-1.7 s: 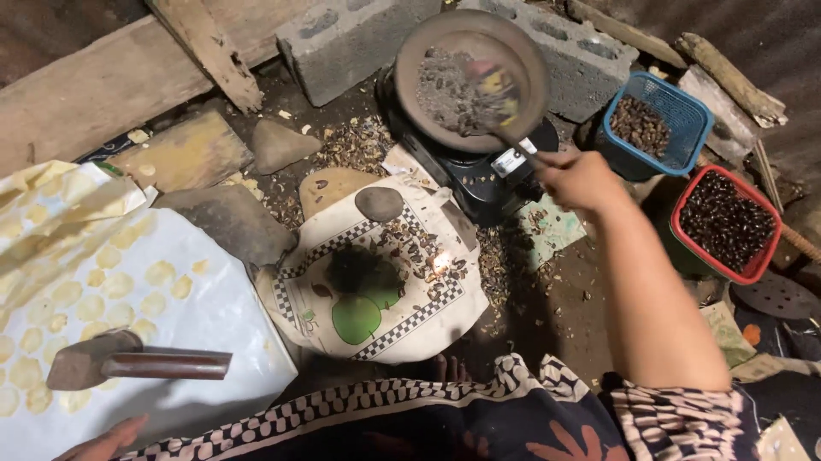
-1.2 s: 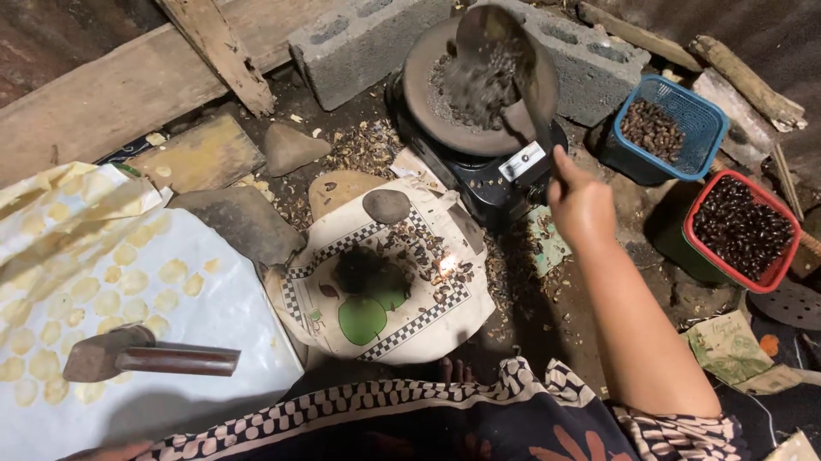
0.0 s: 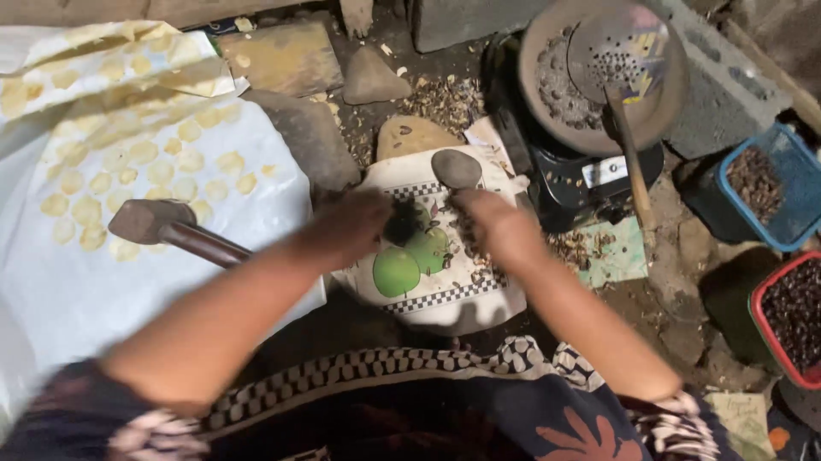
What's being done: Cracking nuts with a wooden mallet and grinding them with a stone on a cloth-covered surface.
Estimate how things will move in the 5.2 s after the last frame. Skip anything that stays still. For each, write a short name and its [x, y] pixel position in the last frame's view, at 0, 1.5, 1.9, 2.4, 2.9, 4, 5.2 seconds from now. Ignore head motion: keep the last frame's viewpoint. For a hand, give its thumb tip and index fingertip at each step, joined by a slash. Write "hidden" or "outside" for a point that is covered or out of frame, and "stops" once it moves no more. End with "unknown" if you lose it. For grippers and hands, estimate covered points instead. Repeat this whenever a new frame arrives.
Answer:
round grey stone: [455, 168] [477, 222] [487, 230] [469, 228] [426, 225] [437, 207] [427, 222]
left hand: [389, 229]/[396, 204] [427, 226]/[428, 209] [423, 222]/[425, 209] [421, 222]/[423, 209] [421, 224]/[419, 209] [423, 226]/[419, 216] [433, 230]/[430, 220]
right hand: [487, 209]/[477, 193] [480, 229]/[494, 213] [492, 238]/[502, 222] [478, 246]/[488, 220] [448, 245]/[443, 217] [453, 222]/[469, 199] [452, 244]/[458, 211]

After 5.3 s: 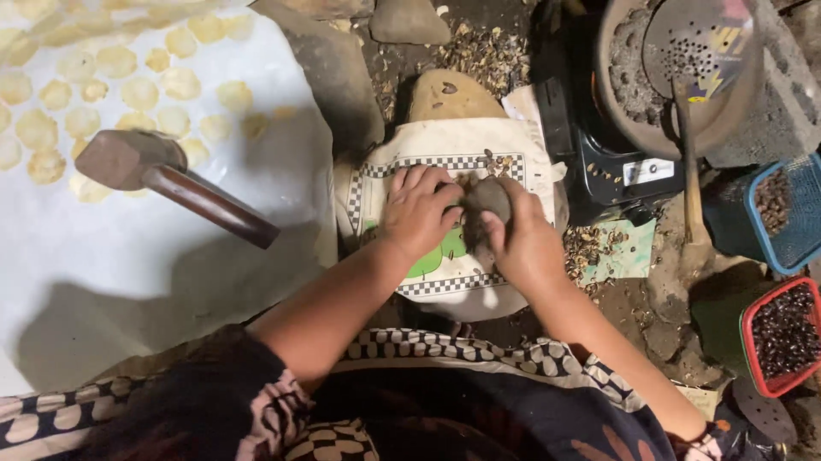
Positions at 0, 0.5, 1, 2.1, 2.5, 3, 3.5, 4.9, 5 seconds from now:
round grey stone: [488, 201] [474, 200] [463, 203] [468, 202] [475, 199] [463, 199] [472, 209] [472, 197] [479, 195]
left hand: [455, 209]/[457, 191] [443, 204]/[443, 192] [441, 205]/[446, 180] [442, 202]/[444, 179] [448, 202]/[450, 188] [438, 204]/[442, 181] [445, 209]/[444, 199] [437, 206]/[444, 187] [437, 206]/[445, 191]
right hand: [481, 218]/[494, 186] [472, 221]/[486, 197] [471, 225]/[478, 193] [472, 218]/[483, 186] [475, 219]/[488, 195] [471, 217]/[480, 181] [478, 232]/[482, 196] [475, 219]/[480, 185] [479, 212]/[492, 180]

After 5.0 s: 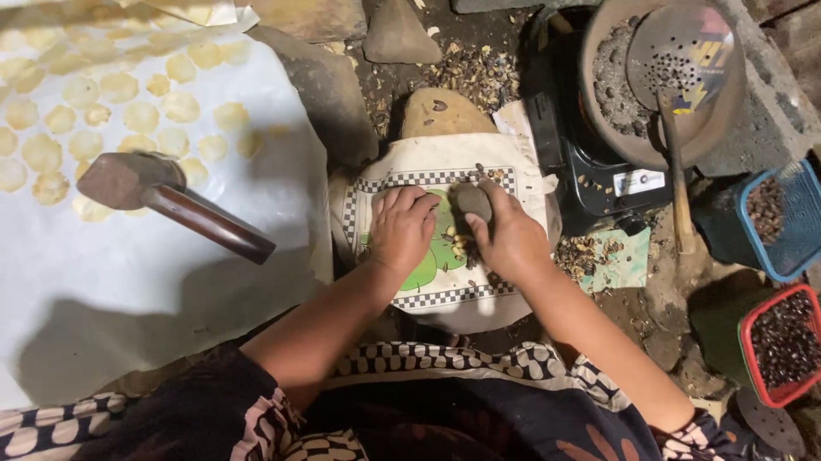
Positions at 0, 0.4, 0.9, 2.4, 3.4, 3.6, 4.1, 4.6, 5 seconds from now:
round grey stone: [472, 204] [469, 218] [472, 202] [517, 204] stops
left hand: [432, 215]/[439, 200] [447, 217]/[445, 209] [443, 221]/[444, 206] [457, 227]/[455, 216] [458, 206]/[469, 217] [450, 204]/[461, 217] [467, 218]/[466, 211] [461, 206]/[470, 209] [395, 288]/[390, 292]
right hand: [471, 219]/[483, 189] [472, 238]/[480, 206] [473, 218]/[486, 190] [486, 243]/[480, 238] [468, 232]/[466, 250] [474, 231]/[472, 249] [470, 245]/[465, 228] [474, 238]/[470, 223] [496, 234]/[497, 227]

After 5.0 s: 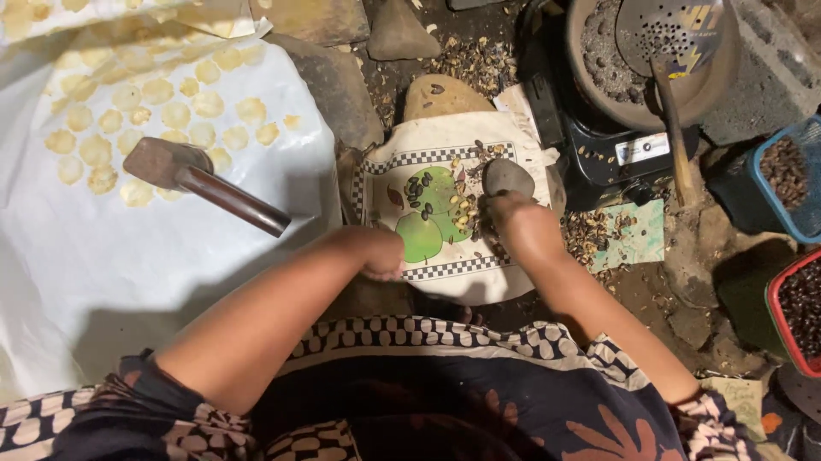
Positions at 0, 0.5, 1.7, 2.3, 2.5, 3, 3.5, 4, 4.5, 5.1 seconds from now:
handful of pale nut kernels: [459, 210] [459, 210] [459, 210] [459, 210] [459, 210] [459, 210] [459, 210] [452, 205] [445, 201] hidden
left hand: [402, 272]/[397, 276] [403, 289]/[390, 274] [424, 305]/[416, 284] [453, 257]/[438, 249] [449, 259]/[436, 253] [486, 165]/[478, 162] [458, 190]/[456, 195] [447, 175]/[459, 179] [457, 213]/[455, 204] [445, 195]/[446, 195]
right hand: [495, 213]/[497, 206] [499, 219]/[502, 213] [478, 220]/[478, 215] [463, 197]/[466, 193] [451, 171]/[451, 163] [483, 182]/[481, 178] [560, 159]/[544, 152] [473, 217]/[471, 206] [473, 222]/[470, 212] [463, 235]/[461, 227]

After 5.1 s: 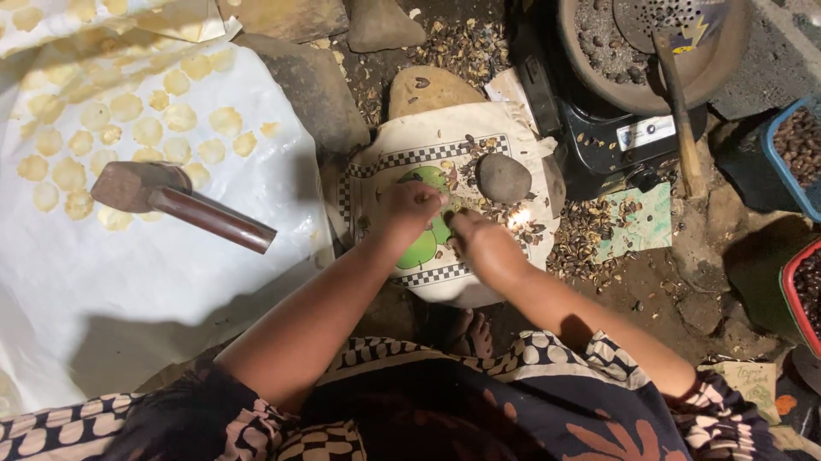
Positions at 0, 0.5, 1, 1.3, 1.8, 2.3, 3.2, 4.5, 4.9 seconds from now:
mallet with dark wooden handle: [167, 199] [167, 199] [167, 199] [167, 199] [167, 199] [167, 199] [167, 199] [247, 144] [283, 62]
handful of pale nut kernels: hidden hidden hidden hidden hidden hidden [456, 197] hidden [103, 185]
left hand: [435, 202]/[437, 201] [446, 151]/[454, 148] [428, 119]/[424, 149] [448, 159]/[449, 161] [463, 170]/[464, 168] [489, 215]/[491, 203] [456, 163]/[471, 176] [212, 142]/[214, 144] [240, 126]/[235, 116]
right hand: [458, 241]/[455, 233] [491, 217]/[485, 210] [514, 217]/[512, 212] [500, 221]/[504, 219] [488, 222]/[501, 220] [498, 205]/[495, 214] [529, 181]/[513, 183] [263, 171]/[294, 160] [299, 110]/[318, 113]

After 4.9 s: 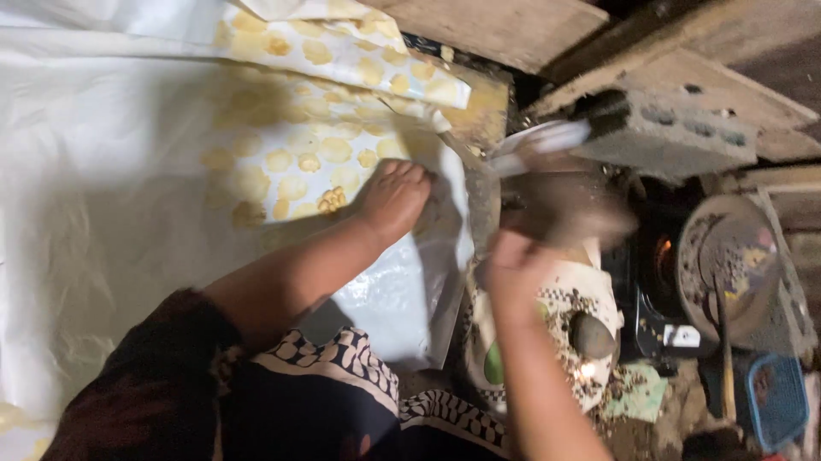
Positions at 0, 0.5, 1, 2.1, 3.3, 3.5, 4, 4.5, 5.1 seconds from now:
mallet with dark wooden handle: [561, 211] [494, 211] [457, 213] [581, 198] [451, 198] [455, 181] [471, 177] [422, 182] [439, 253]
left hand: [426, 193]/[427, 184] [374, 217]/[367, 173] [357, 220]/[360, 188] [435, 184]/[430, 187] [398, 187]/[399, 165] [333, 212]/[335, 201] [406, 187]/[407, 173] [355, 200]/[355, 181] [361, 214]/[361, 208]
right hand: [520, 230]/[532, 239] [464, 220]/[497, 210] [450, 225]/[476, 218] [528, 210]/[547, 213] [445, 213]/[469, 209] [449, 201]/[469, 203] [457, 201]/[478, 207] [416, 205]/[443, 205] [425, 271]/[456, 260]

